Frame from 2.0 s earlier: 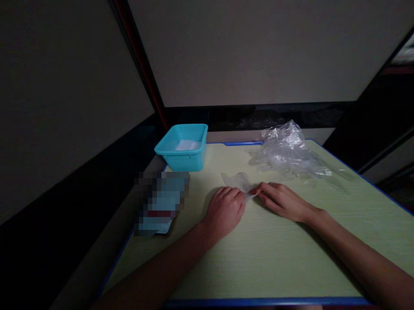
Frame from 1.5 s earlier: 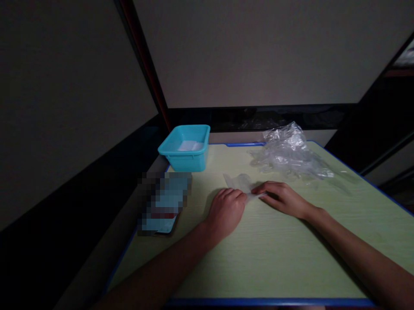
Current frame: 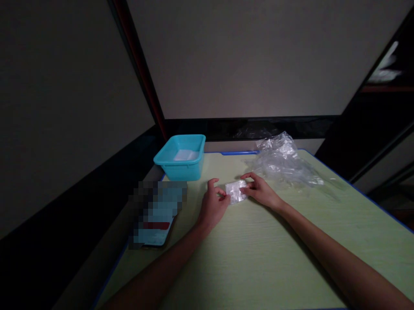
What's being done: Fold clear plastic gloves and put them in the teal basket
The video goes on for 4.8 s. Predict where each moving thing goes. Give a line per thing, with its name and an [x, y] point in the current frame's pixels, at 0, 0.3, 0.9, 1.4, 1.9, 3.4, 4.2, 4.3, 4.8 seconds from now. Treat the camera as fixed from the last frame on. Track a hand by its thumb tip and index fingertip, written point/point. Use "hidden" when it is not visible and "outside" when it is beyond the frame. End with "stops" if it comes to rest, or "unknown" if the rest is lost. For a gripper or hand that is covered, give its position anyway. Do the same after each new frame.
clear plastic glove: [236, 191] [235, 192] [234, 193] [235, 195] [233, 195] [231, 200] [236, 195] stops
left hand: [227, 196]/[220, 180] [226, 198]/[220, 181] [228, 202]/[220, 180] [229, 206]/[219, 178] [225, 200]/[219, 180] [232, 212]/[233, 194] [231, 218]/[237, 195] [232, 220]/[239, 197] [233, 222]/[239, 198]
right hand: [241, 190]/[241, 180] [241, 190]/[242, 181] [242, 191]/[241, 182] [243, 190]/[241, 182] [244, 192]/[236, 184] [234, 208]/[228, 189] [241, 210]/[234, 185] [241, 211]/[233, 187] [239, 214]/[233, 189]

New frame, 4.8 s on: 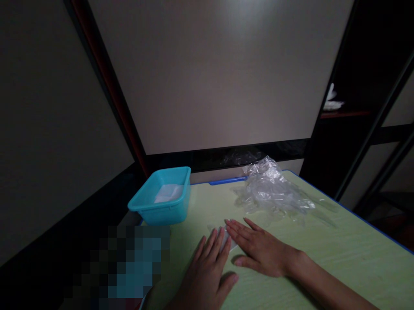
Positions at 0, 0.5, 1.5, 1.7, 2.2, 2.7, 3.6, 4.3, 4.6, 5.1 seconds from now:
left hand: [231, 278]/[234, 241] [223, 267]/[224, 231] [226, 242]/[228, 242] [225, 242]/[227, 241] [224, 246]/[224, 241] [233, 258]/[233, 236] [219, 241]/[222, 235] [222, 245]/[222, 231] [222, 245]/[222, 232] [222, 245]/[223, 228]
right hand: [236, 267]/[226, 230] [239, 249]/[234, 244] [234, 235]/[233, 222] [230, 242]/[227, 236] [233, 240]/[226, 226] [236, 237]/[232, 209] [236, 248]/[230, 207] [234, 251]/[225, 229] [237, 251]/[225, 230] [232, 255]/[221, 227]

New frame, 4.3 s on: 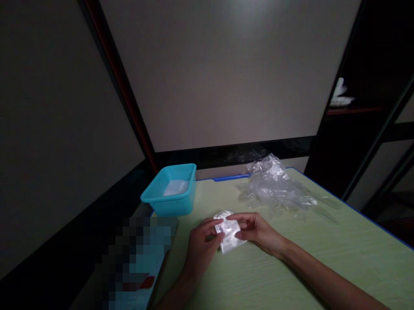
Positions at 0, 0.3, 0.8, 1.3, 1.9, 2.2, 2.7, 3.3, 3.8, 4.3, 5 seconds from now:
clear plastic glove: [228, 232] [229, 232] [228, 232] [228, 232] [228, 232] [228, 231] [227, 225] [198, 190] [179, 166] [171, 190] [163, 190]
left hand: [224, 234]/[224, 222] [224, 234]/[225, 223] [225, 234]/[225, 220] [226, 233]/[217, 212] [226, 234]/[219, 214] [226, 233]/[216, 211] [220, 233]/[218, 214] [185, 222]/[186, 192] [186, 229]/[187, 202] stops

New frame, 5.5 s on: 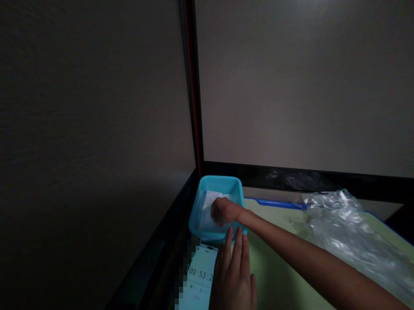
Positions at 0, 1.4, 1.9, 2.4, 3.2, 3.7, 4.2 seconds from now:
clear plastic glove: [212, 211] [212, 211] [214, 209] [214, 211] [219, 206] stops
right hand: [210, 223]/[210, 218] [224, 232]/[213, 219] [215, 229]/[214, 222] [217, 220]/[216, 213] [298, 238]/[287, 233] [341, 271]/[330, 267] [357, 261]/[366, 245]

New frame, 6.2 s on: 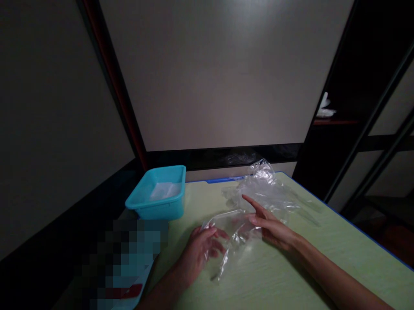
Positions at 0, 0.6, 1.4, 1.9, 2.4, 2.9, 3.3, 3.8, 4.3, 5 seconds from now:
clear plastic glove: [230, 237] [233, 253] [230, 260] [219, 249] [219, 243] [222, 245] [222, 244] [220, 237] [223, 250] [236, 282]
left hand: [218, 229]/[218, 233] [204, 220]/[200, 218] [214, 229]/[192, 206] [202, 224]/[182, 203] [233, 264]/[244, 243] [244, 289]/[247, 249] [238, 278]/[242, 239] [224, 238]/[235, 232] [241, 272]/[251, 248] outside/[266, 277]
right hand: [249, 218]/[243, 196] [251, 243]/[240, 198] [246, 242]/[237, 226] [256, 237]/[244, 221] [253, 232]/[244, 216] [259, 223]/[252, 209] [255, 210]/[251, 202] [254, 210]/[247, 198] [263, 200]/[259, 191] [250, 220]/[249, 214]

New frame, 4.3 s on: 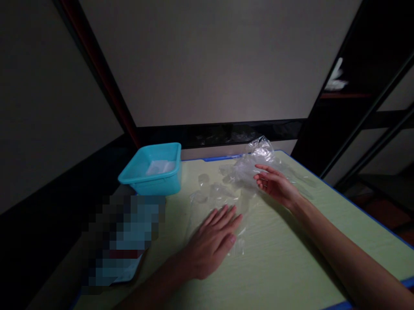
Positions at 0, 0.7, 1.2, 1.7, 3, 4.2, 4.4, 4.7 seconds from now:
clear plastic glove: [219, 220] [230, 246] [232, 246] [226, 246] [230, 246] [231, 246] [232, 247] [236, 248]
left hand: [235, 238]/[246, 218] [253, 273]/[258, 241] [243, 261]/[244, 227] [245, 255]/[242, 221] [252, 268]/[250, 228] unknown
right hand: [259, 175]/[257, 167] [246, 194]/[245, 189] [240, 202]/[241, 204] [251, 188]/[251, 184] [236, 208]/[233, 199] [244, 194]/[240, 192] [238, 201]/[235, 198] [247, 187]/[250, 186]

